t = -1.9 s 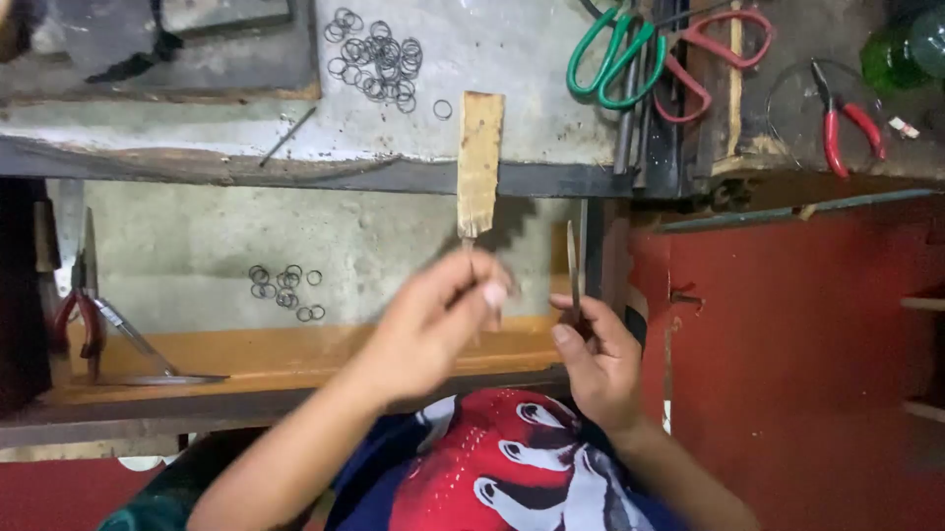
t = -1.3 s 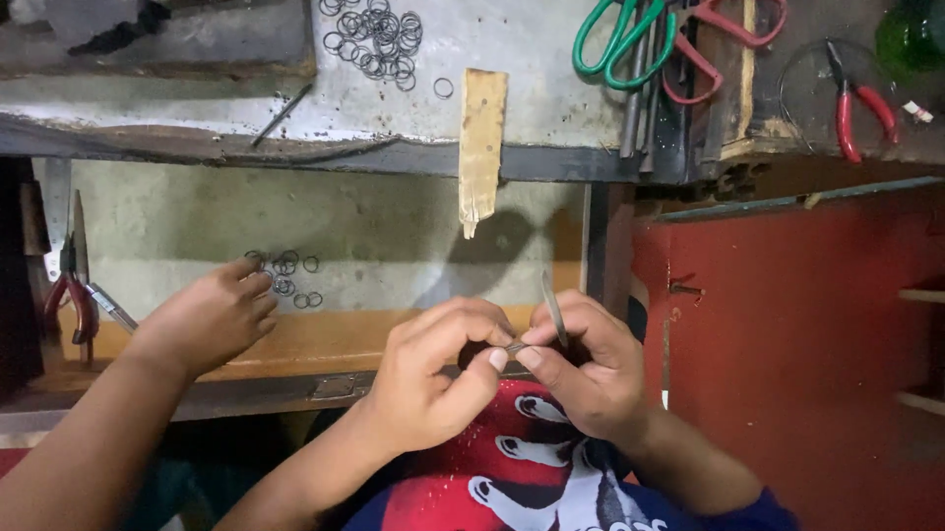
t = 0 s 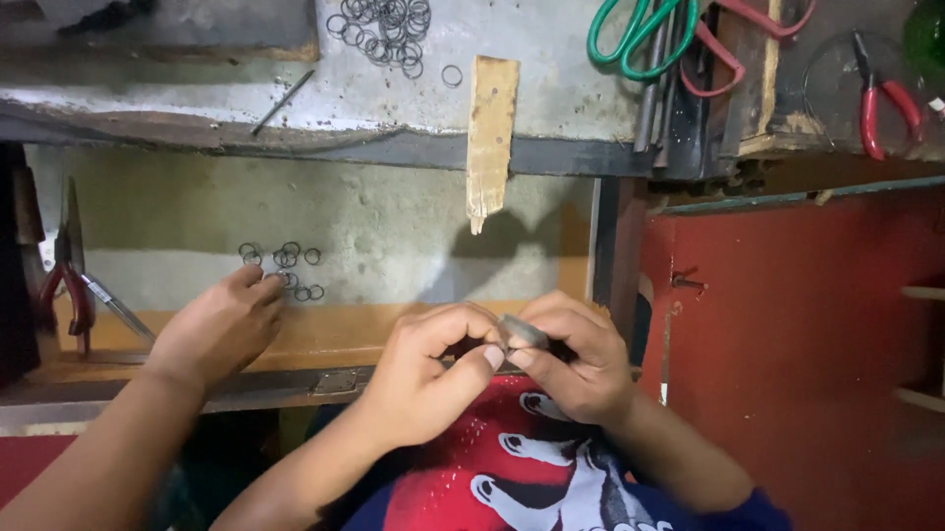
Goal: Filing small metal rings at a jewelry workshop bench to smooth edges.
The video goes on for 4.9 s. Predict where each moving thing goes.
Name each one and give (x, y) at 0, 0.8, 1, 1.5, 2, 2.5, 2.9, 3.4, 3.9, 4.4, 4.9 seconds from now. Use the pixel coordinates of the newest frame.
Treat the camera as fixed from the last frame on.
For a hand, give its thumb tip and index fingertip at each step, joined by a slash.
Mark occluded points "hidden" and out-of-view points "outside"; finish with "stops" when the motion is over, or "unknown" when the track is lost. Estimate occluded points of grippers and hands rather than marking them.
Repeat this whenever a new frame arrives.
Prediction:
flat metal hand file: (527, 333) (518, 378) (526, 367) (551, 292) (546, 302) (562, 317) (551, 327) (560, 286) (534, 258) (548, 261) (516, 263)
small dark metal ring: (505, 353) (500, 362) (503, 360) (515, 336) (504, 328) (509, 336) (503, 337) (511, 333) (489, 307) (472, 271) (477, 245)
left hand: (492, 349)/(491, 357) (486, 356)/(490, 367) (489, 352)/(493, 364) (505, 350)/(506, 344) (493, 336)/(496, 329) (497, 337)/(505, 335) (491, 338)/(496, 339) (502, 343)/(499, 339) (488, 324)/(481, 321) (468, 276)/(467, 265) (477, 254)/(480, 244)
right hand: (515, 349)/(516, 338) (519, 371)/(512, 359) (518, 365)/(515, 353) (525, 330)/(520, 320) (522, 336)/(520, 327) (521, 344)/(528, 334) (520, 345)/(521, 343) (522, 333)/(525, 326) (526, 313)/(518, 292) (554, 321)/(539, 280) (541, 314)/(531, 274)

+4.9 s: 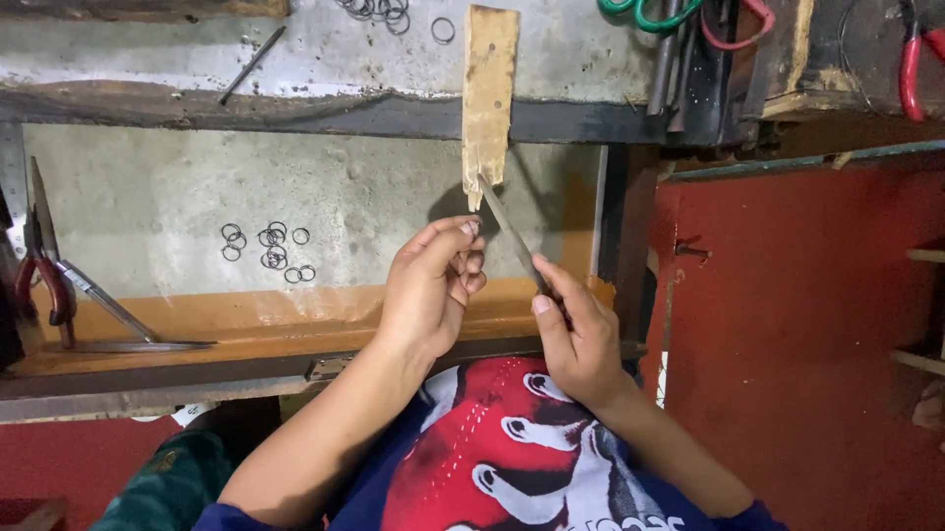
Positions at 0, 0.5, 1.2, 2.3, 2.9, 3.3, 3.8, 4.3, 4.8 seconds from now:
flat metal hand file: (517, 242) (489, 234) (509, 191) (524, 252) (532, 242) (530, 243) (514, 246) stops
small dark metal ring: (474, 223) (496, 272) (491, 239) (473, 213) (455, 216) (467, 214) stops
left hand: (474, 232)/(478, 222) (495, 275)/(499, 264) (488, 247)/(492, 243) (468, 218)/(470, 212) (453, 226)/(454, 207) (463, 222)/(463, 214) (473, 222)/(473, 214) stops
right hand: (544, 297)/(533, 254) (517, 267)/(506, 263) (531, 254)/(521, 223) (559, 300)/(543, 273) (563, 291)/(550, 258) (560, 292)/(547, 259) (551, 292)/(535, 267) (555, 285)/(535, 261) (551, 287)/(534, 258)

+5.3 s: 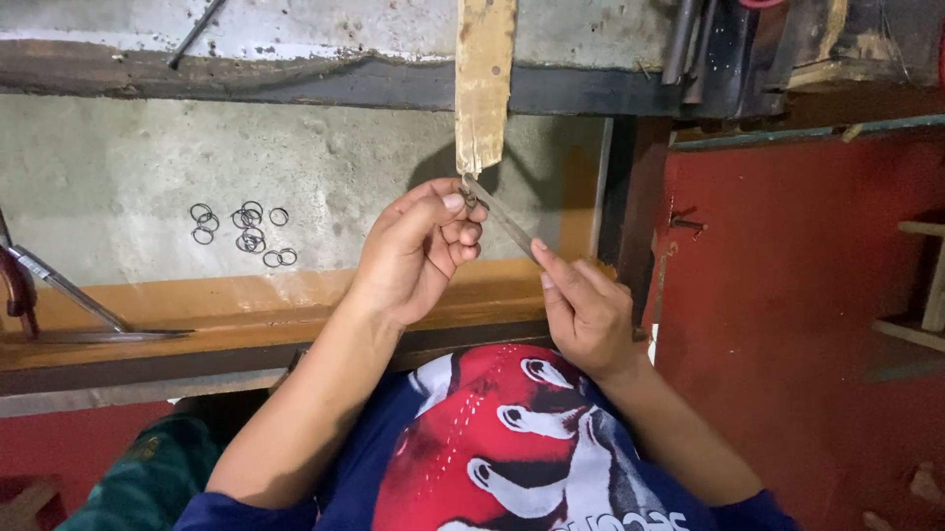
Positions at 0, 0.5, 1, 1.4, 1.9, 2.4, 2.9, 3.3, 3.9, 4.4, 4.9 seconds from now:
small dark metal ring: (465, 198) (459, 199) (470, 196) (471, 195) (467, 201) (463, 177) (451, 179) (461, 201) stops
left hand: (458, 203)/(468, 192) (463, 207)/(463, 191) (465, 199)/(466, 203) (464, 198)/(463, 206) (461, 202)/(456, 210) (457, 179)/(449, 166) (452, 182)/(443, 152) (464, 204)/(448, 178) (472, 216)/(453, 193) (470, 201)/(454, 180) (466, 201)/(455, 180)
right hand: (549, 274)/(530, 247) (546, 276)/(530, 250) (555, 279)/(540, 248) (550, 279)/(536, 248) (560, 286)/(551, 254) (544, 276)/(534, 238) (540, 274)/(528, 236) (550, 281)/(538, 246) (549, 285)/(538, 251) (544, 281)/(529, 249) (557, 281)/(537, 253)

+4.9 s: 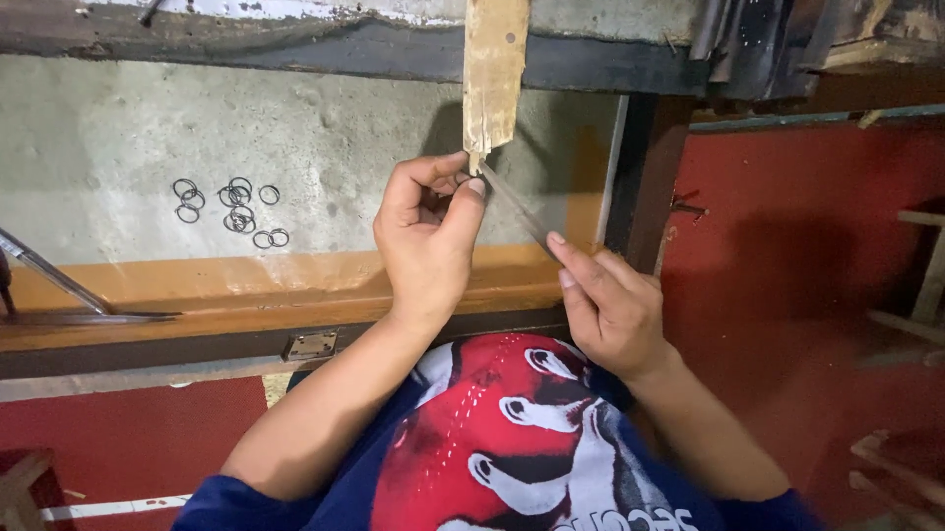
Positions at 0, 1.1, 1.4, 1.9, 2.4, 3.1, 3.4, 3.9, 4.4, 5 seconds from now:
flat metal hand file: (526, 218) (496, 184) (506, 194) (487, 171) (519, 205) (508, 191) (487, 170) (504, 175) (472, 168) (459, 153)
right hand: (567, 271)/(547, 241) (550, 239)/(524, 214) (555, 248)/(526, 222) (551, 224)/(516, 201) (566, 257)/(544, 232) (562, 240)/(533, 215) (551, 223)/(519, 196) (563, 230)/(536, 203) (543, 218)/(505, 191) (532, 202)/(494, 173)

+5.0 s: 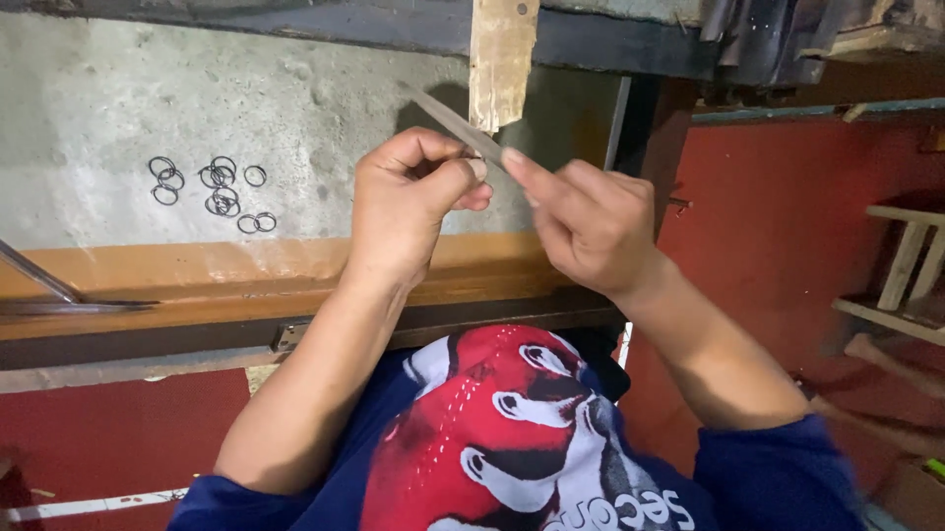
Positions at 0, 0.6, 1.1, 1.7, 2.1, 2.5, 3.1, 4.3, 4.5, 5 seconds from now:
flat metal hand file: (468, 134) (510, 168) (512, 164) (494, 157) (500, 160) (508, 167) (474, 138) (521, 181) (479, 148) (488, 153)
right hand: (542, 187)/(505, 156) (572, 218)/(540, 190) (578, 219)/(545, 190) (566, 211)/(527, 180) (567, 217)/(534, 188) (570, 224)/(539, 195) (550, 189)/(512, 160) (578, 229)/(553, 203) (552, 192)/(519, 167) (561, 205)/(530, 175)

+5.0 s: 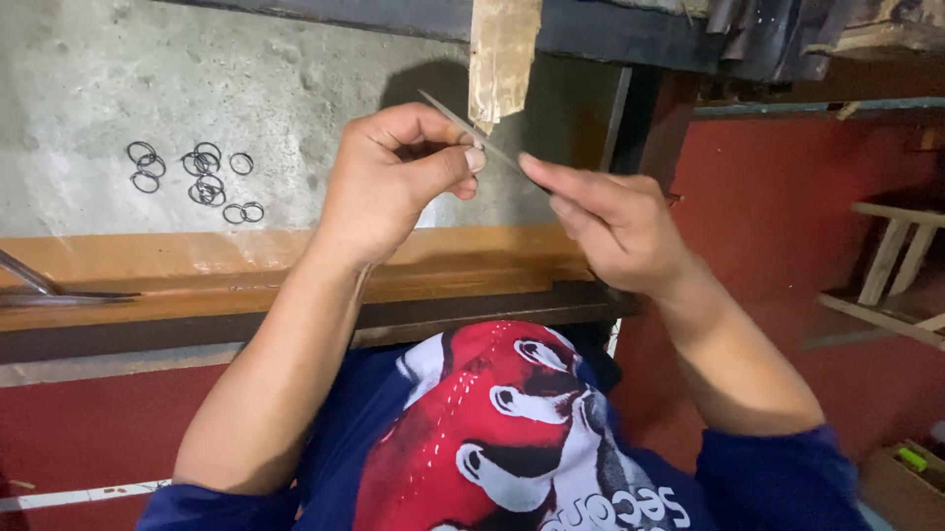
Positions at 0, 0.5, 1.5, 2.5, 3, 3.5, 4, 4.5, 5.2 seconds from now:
flat metal hand file: (484, 143) (506, 159) (469, 128) (544, 109) (535, 205) (555, 239) (586, 230) (586, 286) (561, 157)
small dark metal ring: (474, 146) (476, 146) (475, 144) (473, 140) (522, 272) (527, 295) (540, 281) (540, 296) (476, 186)
left hand: (474, 155)/(474, 139) (475, 158)/(477, 142) (475, 153)/(475, 139) (473, 157)/(474, 138) (513, 284)/(522, 259) (506, 291)/(520, 271) (522, 284)/(531, 269) (527, 292)/(537, 286) (465, 194)/(474, 187)
right hand: (558, 198)/(527, 167) (577, 215)/(548, 187) (522, 185)/(490, 143) (581, 190)/(555, 132) (538, 268)/(518, 239) (544, 294)/(543, 281) (548, 284)/(551, 277) (544, 293)/(550, 285) (555, 220)/(546, 203)

